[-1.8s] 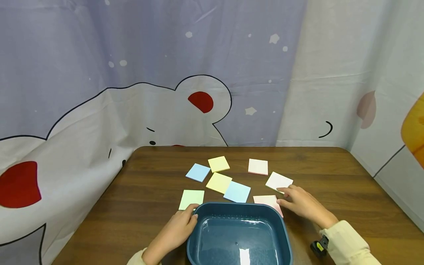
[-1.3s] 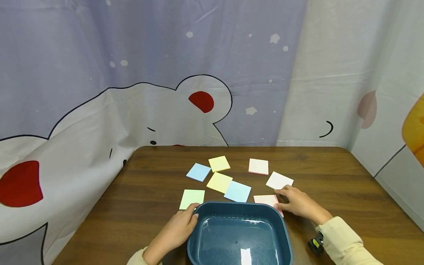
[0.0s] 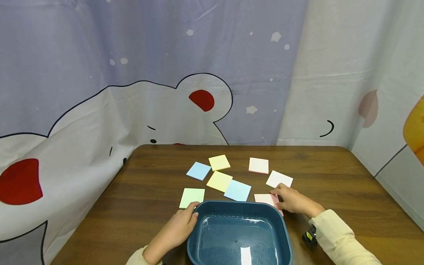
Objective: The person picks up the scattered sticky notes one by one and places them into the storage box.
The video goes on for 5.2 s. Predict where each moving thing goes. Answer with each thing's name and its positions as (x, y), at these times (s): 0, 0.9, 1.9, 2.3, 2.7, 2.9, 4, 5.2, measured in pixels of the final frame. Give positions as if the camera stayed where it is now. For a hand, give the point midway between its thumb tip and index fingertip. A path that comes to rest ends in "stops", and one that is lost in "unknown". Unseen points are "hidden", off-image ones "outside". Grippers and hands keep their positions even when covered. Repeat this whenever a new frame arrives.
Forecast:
pink sticky note pad: (268, 202) hidden (272, 195) (274, 189) (269, 186) (263, 187) (227, 215) (218, 241)

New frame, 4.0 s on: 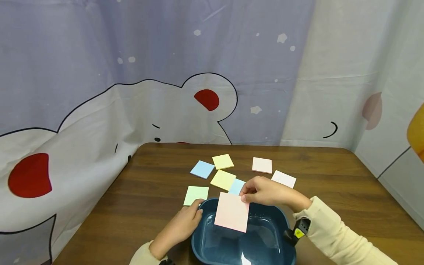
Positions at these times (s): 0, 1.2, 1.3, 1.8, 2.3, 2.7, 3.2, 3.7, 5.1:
pink sticky note pad: (232, 212) (223, 238) (223, 239) (222, 241) stops
right hand: (241, 198) (229, 221) (229, 222) (229, 225) (230, 225) (229, 226) (228, 228) (229, 228) (242, 199)

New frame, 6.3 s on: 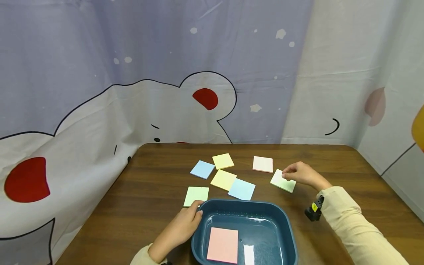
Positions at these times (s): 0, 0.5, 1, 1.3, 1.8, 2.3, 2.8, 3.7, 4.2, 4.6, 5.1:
pale green sticky note pad: (283, 181) (283, 181) (283, 181) (283, 179) (283, 180) (284, 180) (284, 180) (283, 179) (282, 180) (280, 176) (272, 175)
right hand: (280, 175) (287, 176) (287, 176) (287, 178) (288, 181) (288, 180) (289, 179) (288, 173) (288, 173) (287, 170) (279, 167)

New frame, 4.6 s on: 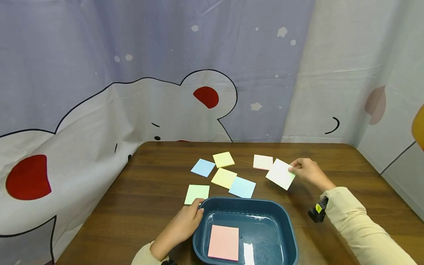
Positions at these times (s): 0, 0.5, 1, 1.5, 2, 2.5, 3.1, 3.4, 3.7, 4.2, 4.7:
pale green sticky note pad: (281, 174) (273, 173) (259, 174) (238, 199) (229, 216) (226, 230) (227, 238) stops
right hand: (288, 168) (280, 165) (266, 167) (245, 188) (235, 204) (231, 215) (230, 223) (231, 225) stops

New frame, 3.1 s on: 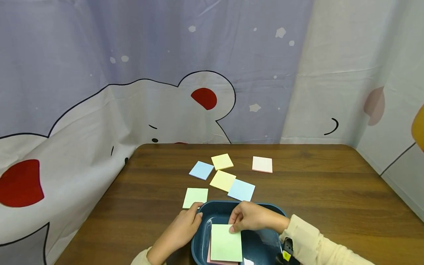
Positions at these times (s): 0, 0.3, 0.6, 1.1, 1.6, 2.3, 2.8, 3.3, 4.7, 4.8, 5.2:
right hand: (230, 228) (230, 230) (231, 230) (231, 232) (230, 232) (230, 231) (230, 226) (233, 214) (253, 180) (253, 180) (251, 186)

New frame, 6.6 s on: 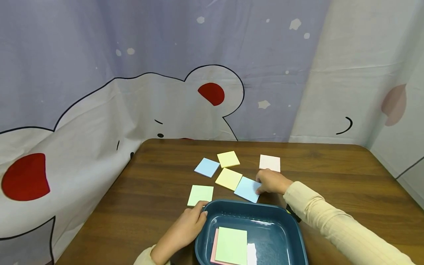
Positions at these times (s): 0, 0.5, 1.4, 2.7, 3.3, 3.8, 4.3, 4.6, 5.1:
light blue sticky note pad: (248, 190) (247, 189) (249, 189) (245, 193) (235, 234) (234, 249) (232, 252) stops
right hand: (257, 190) (257, 189) (259, 183) (257, 183) (246, 218) (242, 232) stops

